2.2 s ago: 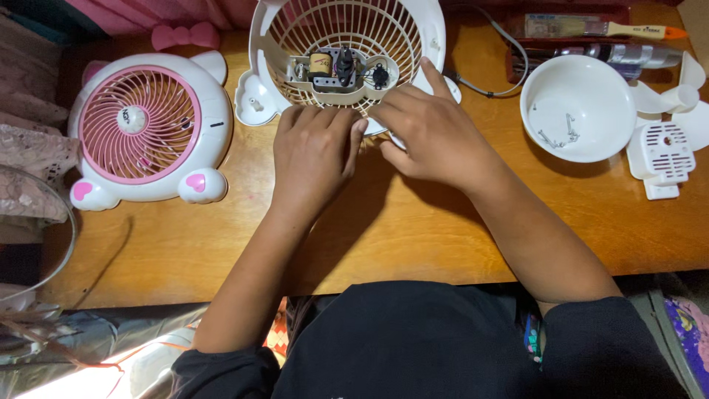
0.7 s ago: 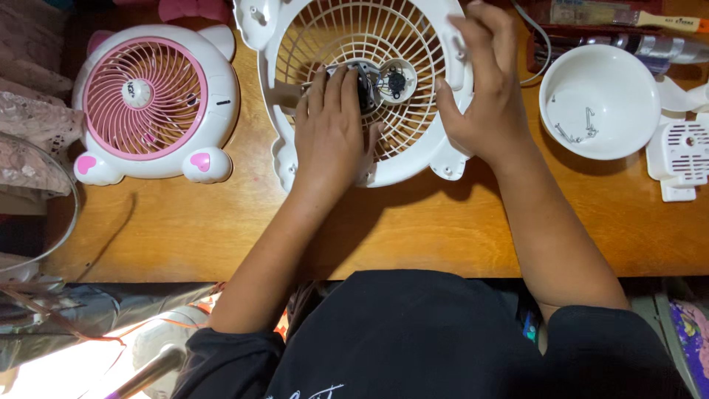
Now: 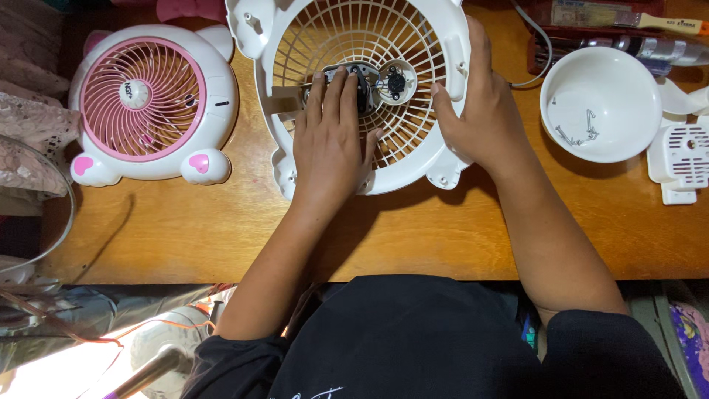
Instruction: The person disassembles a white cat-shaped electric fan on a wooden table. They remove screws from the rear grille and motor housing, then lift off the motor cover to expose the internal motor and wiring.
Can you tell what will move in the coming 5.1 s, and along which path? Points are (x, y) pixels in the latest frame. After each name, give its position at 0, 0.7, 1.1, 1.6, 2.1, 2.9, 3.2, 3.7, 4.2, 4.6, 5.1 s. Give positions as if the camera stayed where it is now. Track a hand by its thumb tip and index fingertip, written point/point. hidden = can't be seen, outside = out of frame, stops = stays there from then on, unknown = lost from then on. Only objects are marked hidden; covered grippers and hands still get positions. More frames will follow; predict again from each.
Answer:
white rear fan grille with motor: (361, 82) (361, 80) (365, 80) (364, 81) (367, 83) (369, 82) (368, 81) (368, 81) (350, 99) (355, 82) (320, 80)
small white plastic knob: hidden hidden hidden hidden hidden hidden hidden hidden hidden (424, 62) (402, 52)
small black rotary switch: (395, 83) (395, 83) (395, 83) (392, 92) (394, 98) (402, 82) (402, 84) (402, 84) hidden hidden hidden
left hand: (378, 132)/(347, 75) (379, 129)/(347, 72) (377, 128)/(351, 71) (374, 128)/(351, 70) (376, 129)/(351, 71) (376, 131)/(353, 71) (376, 129)/(351, 68) (386, 121)/(344, 56) (376, 105)/(360, 56) (361, 92)/(360, 51) (343, 101)/(343, 49)
right hand: (437, 88)/(469, 21) (438, 88)/(472, 7) (427, 99)/(403, 71) (406, 78)/(397, 78) (401, 85)/(393, 89) (388, 86)/(393, 72) (493, 9)/(486, 6) (421, 100)/(415, 83) (434, 84)/(420, 61) (418, 77)/(421, 46) (397, 69)/(399, 39)

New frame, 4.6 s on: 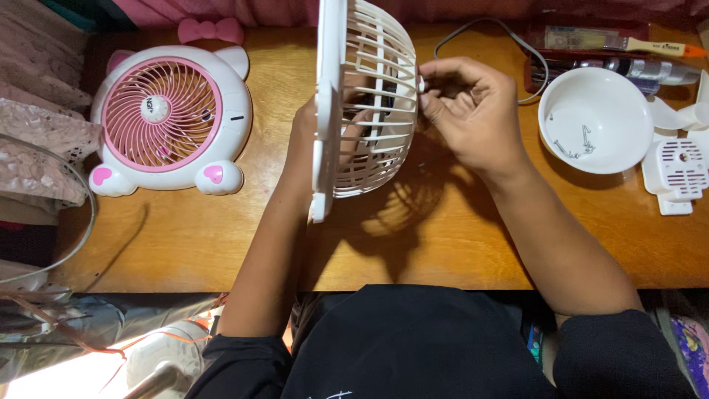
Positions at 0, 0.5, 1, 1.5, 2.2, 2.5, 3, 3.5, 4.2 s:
white rear fan grille with motor: (360, 102) (329, 100) (296, 103) (303, 102) (305, 102) (303, 101) (303, 104) (322, 104) (343, 101)
small white plastic knob: (422, 84) (402, 74) (364, 84) (368, 94) (369, 96) (376, 95) (387, 88) (397, 71) hidden
left hand: (365, 111)/(365, 75) (349, 118)/(350, 73) (320, 127)/(323, 85) (319, 128)/(323, 90) (317, 124)/(324, 90) (317, 123)/(326, 94) (310, 123)/(321, 101) (316, 93)/(328, 88) (366, 80)/(350, 45)
right hand: (417, 97)/(419, 70) (398, 90)/(399, 64) (369, 95)/(372, 82) (368, 104)/(381, 93) (365, 107)/(381, 95) (369, 106)/(387, 94) (391, 94)/(399, 75) (397, 77)/(398, 55) (418, 19)/(417, 8)

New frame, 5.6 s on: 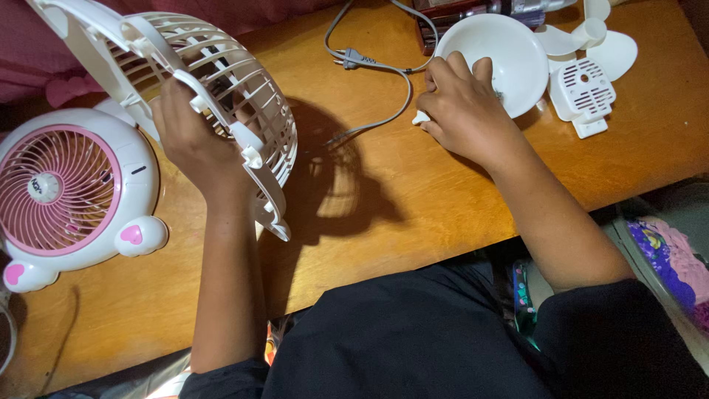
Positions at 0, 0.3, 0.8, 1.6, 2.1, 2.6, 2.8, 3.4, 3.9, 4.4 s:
white rear fan grille with motor: (205, 100) (204, 106) (212, 108) (269, 133) (295, 152) (303, 156) (306, 154) (299, 159) stops
small black rotary switch: hidden hidden hidden (245, 89) (279, 124) (280, 141) (285, 146) (290, 157) stops
left hand: (240, 92)/(201, 81) (238, 100)/(192, 78) (229, 97)/(181, 67) (235, 95)/(228, 85) (260, 121)/(253, 113) (266, 143)/(257, 136) (275, 152)/(261, 145) (279, 159)/(269, 151) (281, 163)/(268, 150) (292, 166)/(276, 147)
right hand: (422, 131)/(425, 112) (372, 156)/(369, 111) (238, 198)/(238, 94) (315, 42)/(318, 56) (340, 63)/(338, 71) (345, 70)/(350, 90) (348, 66)/(353, 86) (302, 139)/(287, 130) (295, 148)/(292, 141) (295, 144)/(294, 136)

